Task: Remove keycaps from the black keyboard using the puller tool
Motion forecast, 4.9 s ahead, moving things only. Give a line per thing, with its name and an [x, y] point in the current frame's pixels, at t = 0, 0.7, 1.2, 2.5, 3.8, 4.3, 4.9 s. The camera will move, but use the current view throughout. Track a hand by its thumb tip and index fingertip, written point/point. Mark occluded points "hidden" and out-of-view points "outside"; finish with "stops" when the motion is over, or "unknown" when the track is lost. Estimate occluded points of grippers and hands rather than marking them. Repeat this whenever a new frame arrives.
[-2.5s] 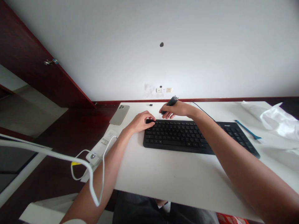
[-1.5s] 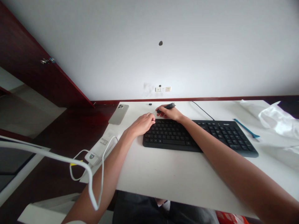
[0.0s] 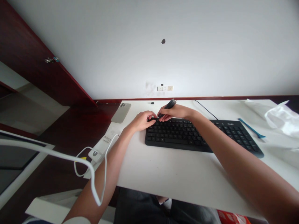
dark keycap puller tool: [167, 108] [165, 108] [167, 106] [174, 99] [179, 112] stops
small black keycap: hidden hidden hidden [153, 117] [153, 112] [157, 110] [159, 108]
left hand: [155, 121]/[157, 119] [157, 122]/[152, 122] [157, 121]/[155, 121] [154, 119]/[154, 118] [153, 114]/[153, 112] [150, 112]/[151, 110] [145, 110]/[147, 108]
right hand: [158, 114]/[159, 117] [154, 115]/[155, 118] [158, 109]/[157, 114] [167, 105]/[165, 109] [156, 112]/[153, 112] [159, 110]/[156, 109] [162, 109]/[158, 109]

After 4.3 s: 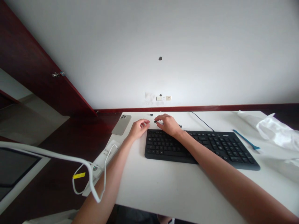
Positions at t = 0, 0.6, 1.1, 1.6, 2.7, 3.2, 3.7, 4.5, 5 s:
small black keycap: [156, 122] [159, 119] [157, 118] [157, 119] [158, 108] [155, 113] stops
left hand: [149, 124]/[150, 122] [144, 122]/[146, 120] [143, 122]/[145, 120] [143, 123]/[146, 121] [151, 116]/[152, 113] stops
right hand: [158, 123]/[154, 121] [160, 121]/[157, 121] [160, 121]/[156, 120] [159, 121]/[157, 120] [160, 111]/[157, 109] [158, 114]/[154, 113] stops

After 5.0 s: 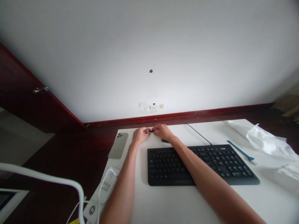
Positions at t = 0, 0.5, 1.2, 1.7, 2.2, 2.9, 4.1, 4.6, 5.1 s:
dark keycap puller tool: [165, 141] [165, 141] [165, 141] [172, 127] [173, 139] [171, 144] [171, 144] stops
left hand: [150, 133]/[150, 131] [150, 133]/[150, 129] [145, 130]/[146, 128] [150, 145]/[152, 144] [156, 148]/[160, 150] [158, 148]/[160, 152] stops
right hand: [156, 132]/[152, 131] [156, 132]/[152, 130] [171, 142]/[168, 137] [172, 133]/[171, 130] [169, 142]/[169, 138] [165, 148]/[163, 145] [166, 150]/[162, 148] stops

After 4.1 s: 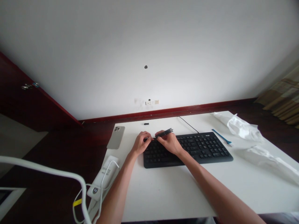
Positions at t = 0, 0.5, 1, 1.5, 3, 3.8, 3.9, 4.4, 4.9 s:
right hand: [159, 138]/[155, 137] [159, 138]/[156, 137] [158, 139]/[155, 138] [158, 139]/[155, 138] [156, 136]/[157, 139] [154, 137]/[157, 140] [153, 138]/[156, 141] [155, 140]/[155, 141] [156, 142]/[155, 141]

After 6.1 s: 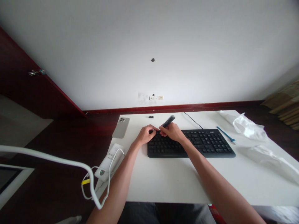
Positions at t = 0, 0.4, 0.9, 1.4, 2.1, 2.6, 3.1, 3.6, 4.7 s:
dark keycap puller tool: [167, 123] [167, 122] [166, 125] [165, 121] [167, 126] [167, 129] [168, 130] [170, 121] [163, 139]
small black keycap: hidden hidden hidden hidden hidden hidden hidden [151, 132] [158, 131]
left hand: [155, 131]/[159, 131] [156, 132]/[157, 132] [156, 133]/[157, 132] [157, 133]/[157, 132] [157, 134]/[159, 131] [159, 134]/[159, 133] [158, 134]/[158, 132] [151, 135]/[153, 133] [157, 131]/[158, 131]
right hand: [160, 128]/[162, 134] [160, 127]/[161, 134] [159, 130]/[159, 133] [158, 126]/[161, 132] [160, 130]/[159, 132] [161, 133]/[159, 133] [160, 133]/[158, 133] [168, 126]/[167, 124] [160, 133]/[158, 131]

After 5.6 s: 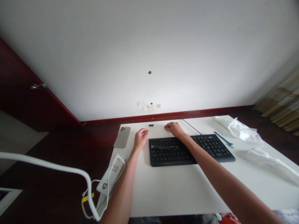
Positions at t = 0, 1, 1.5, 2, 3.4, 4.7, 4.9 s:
small black keycap: [166, 128] [156, 125] stops
right hand: [167, 128]/[164, 128] [158, 125]/[156, 123] [158, 124]/[158, 126] [157, 125]/[156, 124] [157, 126]/[155, 124] [165, 150]/[164, 145] [167, 152]/[165, 147]

